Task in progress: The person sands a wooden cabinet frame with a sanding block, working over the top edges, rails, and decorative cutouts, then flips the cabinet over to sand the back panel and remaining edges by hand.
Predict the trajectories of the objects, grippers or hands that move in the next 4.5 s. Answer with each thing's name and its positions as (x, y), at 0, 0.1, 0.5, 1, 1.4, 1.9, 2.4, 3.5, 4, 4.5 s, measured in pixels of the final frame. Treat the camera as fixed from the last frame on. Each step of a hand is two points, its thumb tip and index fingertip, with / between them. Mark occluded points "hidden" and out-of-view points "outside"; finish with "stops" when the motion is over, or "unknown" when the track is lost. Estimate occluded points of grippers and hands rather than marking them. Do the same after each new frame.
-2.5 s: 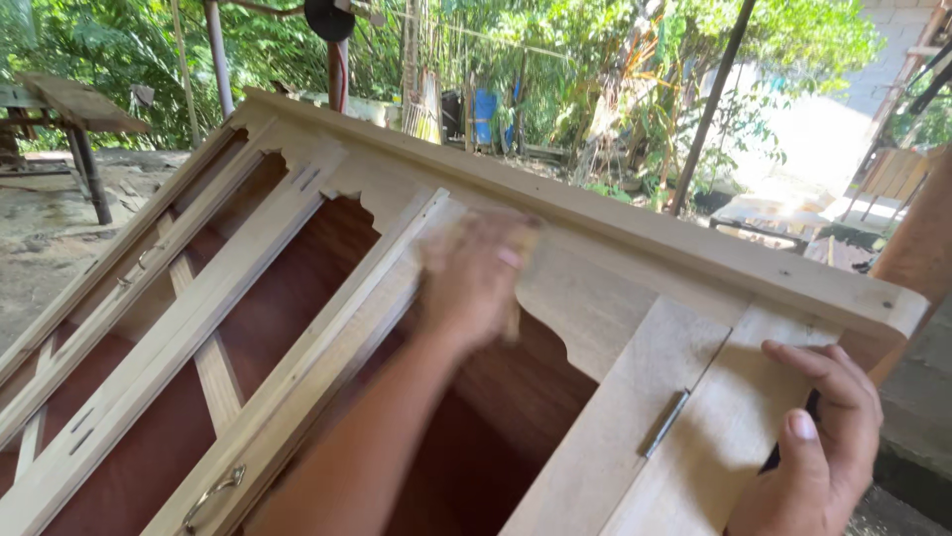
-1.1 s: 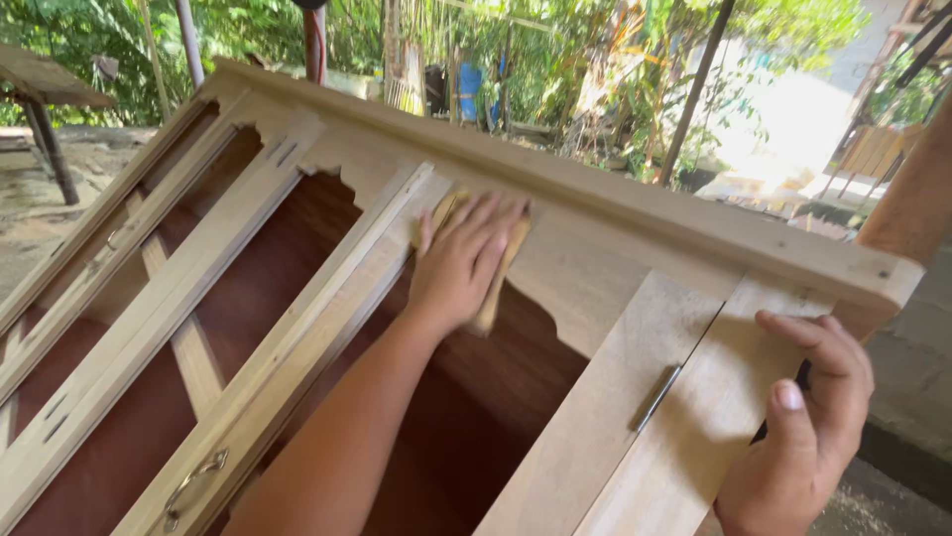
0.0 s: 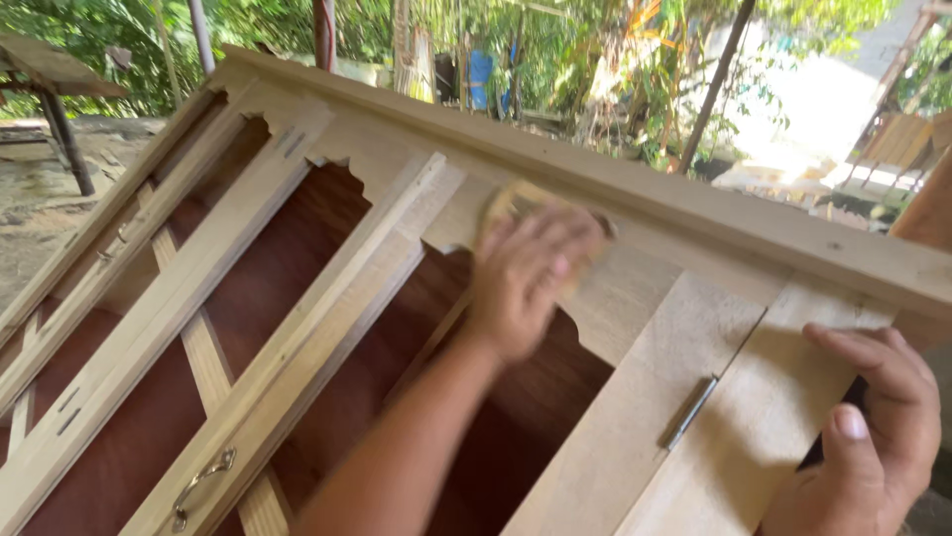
folded tan and black sandpaper sheet: (538, 231) (477, 210) (494, 233) (462, 220) (536, 241) (516, 233) (503, 235) (537, 259) (486, 231) (399, 270)
left hand: (555, 252)/(587, 234) (507, 214)/(530, 193) (529, 218)/(552, 189) (469, 207)/(480, 168) (539, 250)/(558, 222) (524, 240)/(545, 209) (546, 233)/(492, 225) (566, 230)/(535, 215) (555, 232)/(484, 224) (414, 282)/(410, 266)
right hand: (829, 416)/(825, 362) (835, 420)/(827, 353) (828, 405)/(816, 349) (669, 337)/(710, 270) (614, 292)/(650, 187) (641, 267)/(652, 185) (623, 253)/(652, 178) (619, 248)/(644, 183) (613, 253)/(643, 179) (612, 257)/(644, 178)

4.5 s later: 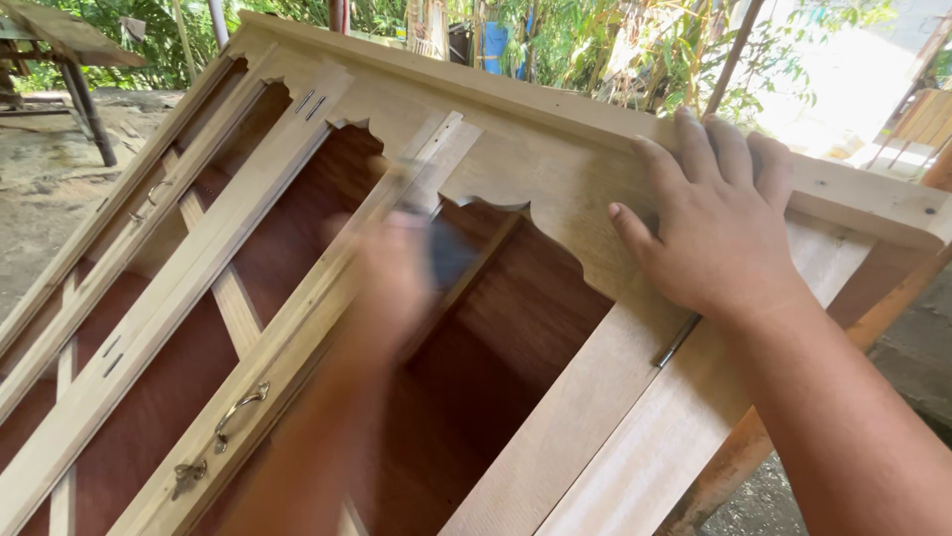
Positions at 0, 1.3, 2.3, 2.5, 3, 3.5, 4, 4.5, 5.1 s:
folded tan and black sandpaper sheet: (416, 223) (371, 274) (288, 446) (308, 402) (269, 467) (250, 393) (258, 285) (416, 221) (365, 276)
left hand: (431, 234)/(428, 220) (416, 314)/(385, 259) (282, 510)/(278, 461) (313, 444)/(322, 398) (260, 532)/(271, 470) (227, 442)/(233, 414) (123, 468)/(150, 451) (186, 494)/(172, 499) (188, 502)/(174, 491)
right hand: (619, 209)/(653, 133) (425, 264)/(428, 205) (420, 303)/(473, 281) (410, 299)/(467, 275) (399, 294)/(465, 277) (330, 299)/(406, 269) (288, 307)/(278, 297) (392, 256)/(393, 227) (372, 304)/(365, 292)

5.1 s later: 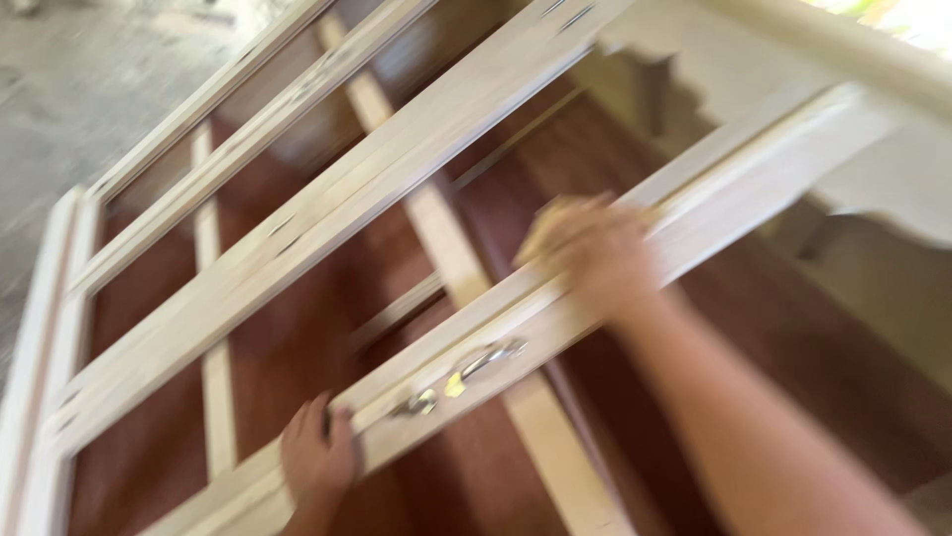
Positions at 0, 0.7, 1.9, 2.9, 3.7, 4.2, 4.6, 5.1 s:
folded tan and black sandpaper sheet: (573, 231) (774, 125) (792, 109) (911, 213) (737, 172) (571, 251) (553, 293) (606, 289)
left hand: (343, 402)/(323, 385) (502, 260)/(491, 234) (564, 230)/(542, 221) (563, 227)/(543, 220) (503, 213)/(509, 217) (407, 281)/(418, 281) (362, 365)/(343, 346) (358, 375)/(345, 361)
right hand: (576, 264)/(563, 247) (733, 144)/(714, 124) (720, 145)/(794, 78) (812, 306)/(899, 182) (680, 235)/(717, 169) (576, 304)/(565, 263) (538, 314)/(566, 259) (585, 268)/(627, 249)

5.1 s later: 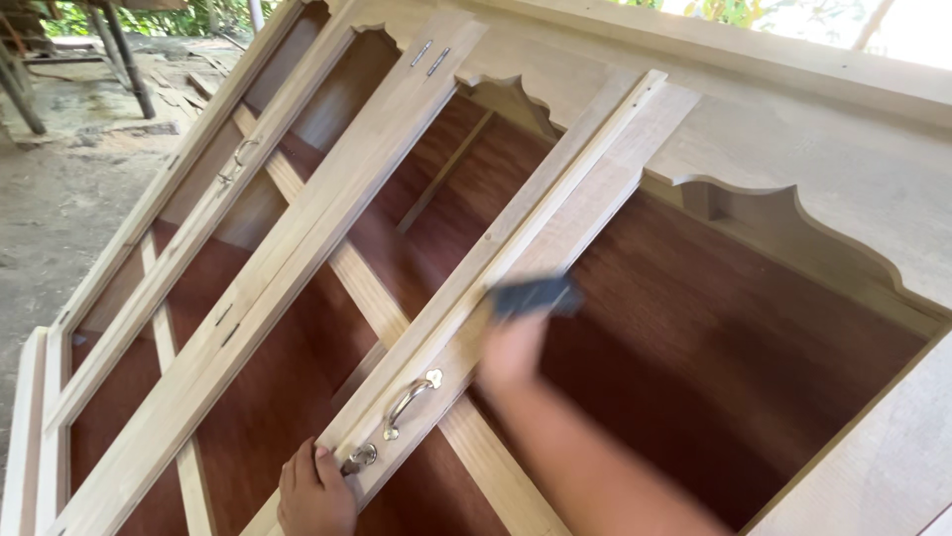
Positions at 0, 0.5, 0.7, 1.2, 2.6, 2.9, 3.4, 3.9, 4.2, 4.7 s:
folded tan and black sandpaper sheet: (531, 298) (554, 271) (622, 195) (578, 259) (445, 451) (478, 404) (471, 410) (477, 409) (504, 377) (489, 342)
left hand: (323, 441)/(311, 430) (320, 448)/(309, 436) (321, 448)/(310, 437) (328, 449)/(318, 437) (345, 440)/(329, 429) stops
right hand: (506, 283)/(540, 255) (527, 274)/(555, 262) (568, 217)/(597, 210) (539, 253)/(588, 233) (453, 489)/(415, 433) (446, 479)/(424, 404) (444, 499)/(434, 404) (467, 473)/(428, 410) (522, 443)/(483, 410) (528, 413)/(474, 392)

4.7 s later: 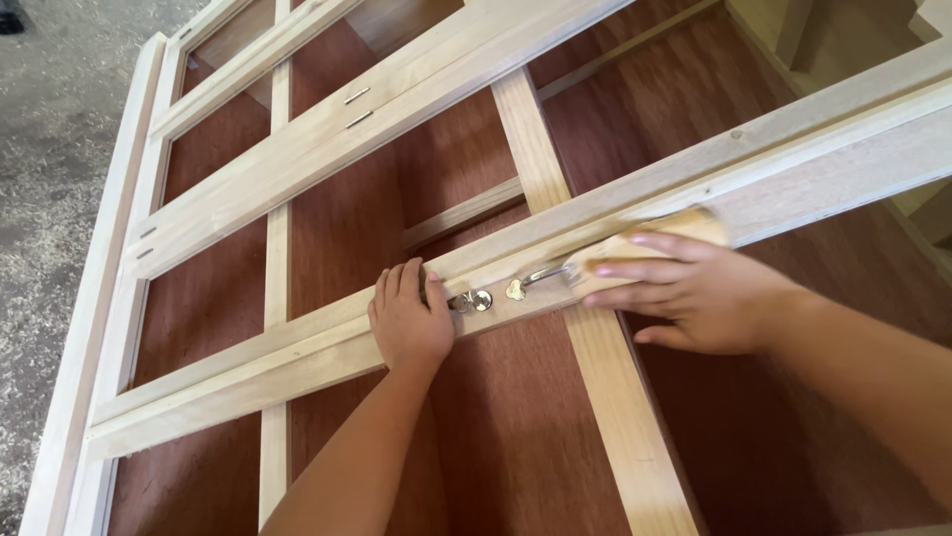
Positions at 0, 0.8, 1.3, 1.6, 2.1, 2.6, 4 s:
folded tan and black sandpaper sheet: (647, 253) (608, 262) (619, 216) (949, 105) (940, 113) (515, 253) (526, 239)
left hand: (433, 278)/(416, 260) (428, 280)/(413, 263) (428, 279)/(412, 258) (422, 270)/(410, 248) (429, 251)/(419, 225) (422, 284)/(408, 263) (437, 283)/(421, 263)
right hand: (650, 341)/(603, 295) (538, 335)/(498, 293) (566, 206)/(558, 165) (793, 104)/(811, 42) (833, 100)/(855, 37) (469, 281)/(446, 246) (511, 277)/(508, 268)

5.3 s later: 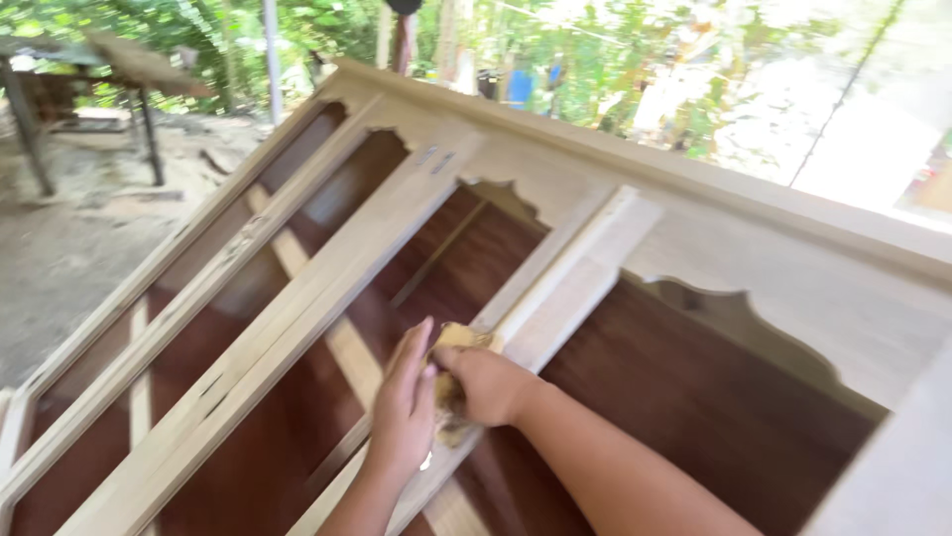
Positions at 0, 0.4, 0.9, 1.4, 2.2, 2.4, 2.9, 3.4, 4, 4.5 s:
folded tan and black sandpaper sheet: (461, 365) (453, 384) (609, 207) (486, 340) (475, 357) (579, 226) (458, 356) (545, 213) (490, 195) (521, 194)
left hand: (425, 382)/(422, 339) (464, 393)/(463, 350) (637, 205)/(638, 171) (504, 342)/(500, 296) (492, 356)/(497, 312) (595, 224)/(587, 185) (477, 339)/(468, 300) (563, 201)/(526, 176) (511, 176)/(513, 195) (536, 201)/(536, 216)
right hand: (468, 406)/(449, 372) (736, 470)/(729, 386) (753, 455)/(781, 365) (728, 348)/(823, 200) (732, 340)/(811, 211) (733, 341)/(815, 213) (729, 334)/(807, 195) (603, 258)/(591, 206) (598, 252)/(588, 202) (591, 253)/(583, 202)

